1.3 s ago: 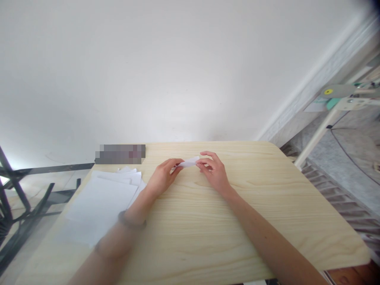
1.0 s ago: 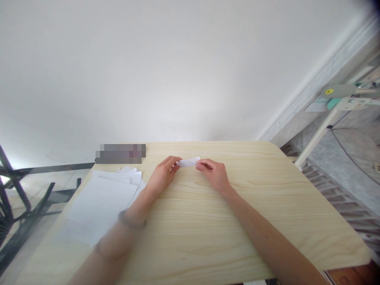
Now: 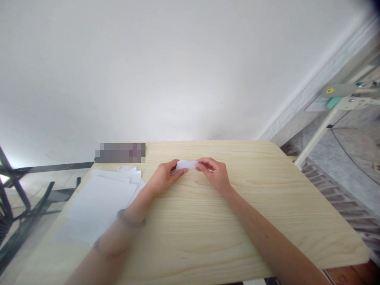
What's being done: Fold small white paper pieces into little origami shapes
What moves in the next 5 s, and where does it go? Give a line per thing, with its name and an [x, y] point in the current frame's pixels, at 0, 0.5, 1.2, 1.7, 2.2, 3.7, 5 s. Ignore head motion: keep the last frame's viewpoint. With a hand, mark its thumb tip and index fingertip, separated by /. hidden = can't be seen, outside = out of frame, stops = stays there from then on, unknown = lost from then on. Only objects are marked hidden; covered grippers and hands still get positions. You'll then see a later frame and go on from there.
small folded white paper: [187, 165] [188, 160] [187, 163] [180, 177] [179, 182] [179, 186] [180, 187]
left hand: [186, 171]/[183, 168] [184, 168]/[181, 160] [185, 168]/[185, 168] [187, 172]/[188, 172] [187, 172]/[188, 173] [188, 175]/[188, 179] [187, 174]/[189, 179]
right hand: [199, 166]/[197, 163] [201, 163]/[201, 160] [201, 165]/[198, 163] [195, 172]/[189, 170] [195, 174]/[190, 174] [196, 178]/[194, 185] [194, 177]/[193, 181]

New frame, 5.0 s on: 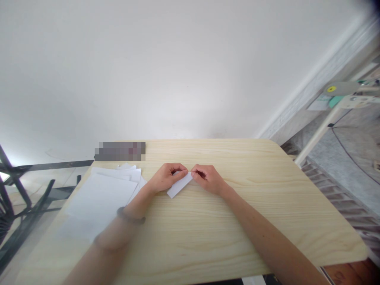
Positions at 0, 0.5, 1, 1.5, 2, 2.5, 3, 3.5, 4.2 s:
small folded white paper: [180, 184] [180, 184] [185, 174] [187, 169] [187, 168] [191, 162] [192, 161] [193, 162] [194, 164]
left hand: [187, 172]/[189, 177] [187, 172]/[188, 177] [189, 172]/[189, 169] [189, 172]/[189, 170] [188, 171]/[187, 170] [188, 168]/[187, 163] [185, 164]/[185, 157] [183, 163]/[182, 160] [185, 166]/[185, 165]
right hand: [194, 175]/[193, 179] [194, 174]/[193, 179] [197, 169]/[197, 174] [196, 167]/[194, 172] [198, 164]/[200, 175] [203, 160]/[203, 170] [198, 163]/[197, 161] [197, 166]/[198, 163] [196, 167]/[194, 164]

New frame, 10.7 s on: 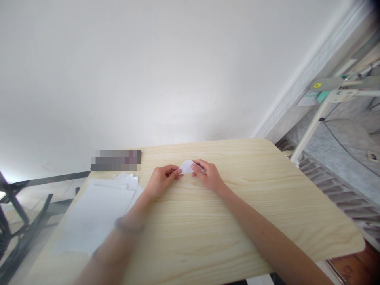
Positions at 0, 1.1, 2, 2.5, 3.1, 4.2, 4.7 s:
small folded white paper: [188, 166] [187, 166] [185, 164] [184, 166] [183, 171] [180, 178] [182, 173]
right hand: [193, 166]/[190, 165] [196, 163]/[192, 169] [196, 164]/[193, 172] [195, 165]/[194, 174] [193, 168]/[195, 178] [189, 173]/[190, 180] [191, 171]/[191, 177]

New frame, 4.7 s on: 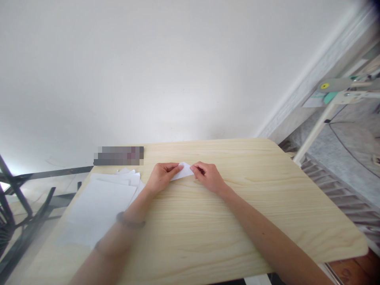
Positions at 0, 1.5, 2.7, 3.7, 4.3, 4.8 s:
left hand: [182, 168]/[185, 170] [184, 170]/[185, 171] [182, 167]/[183, 167] [184, 163]/[187, 176] [184, 166]/[186, 175] [184, 167]/[186, 178]
right hand: [193, 169]/[193, 174] [194, 168]/[196, 177] [193, 174]/[189, 172] stops

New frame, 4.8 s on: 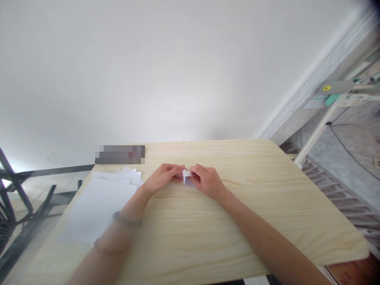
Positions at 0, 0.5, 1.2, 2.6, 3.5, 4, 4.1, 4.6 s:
small folded white paper: [188, 177] [186, 178] [185, 176] [186, 168] [187, 166] [186, 168] [186, 168] [184, 173]
left hand: [185, 167]/[187, 178] [184, 167]/[187, 174] [183, 168]/[187, 167] [183, 167]/[185, 165] [183, 169]/[184, 160] [183, 166]/[187, 164] stops
right hand: [193, 176]/[188, 174] [195, 176]/[191, 174] [191, 173]/[192, 177] [193, 170]/[191, 162] [197, 166]/[192, 163] [195, 169]/[190, 166] [195, 169]/[190, 166] [195, 173]/[188, 170]

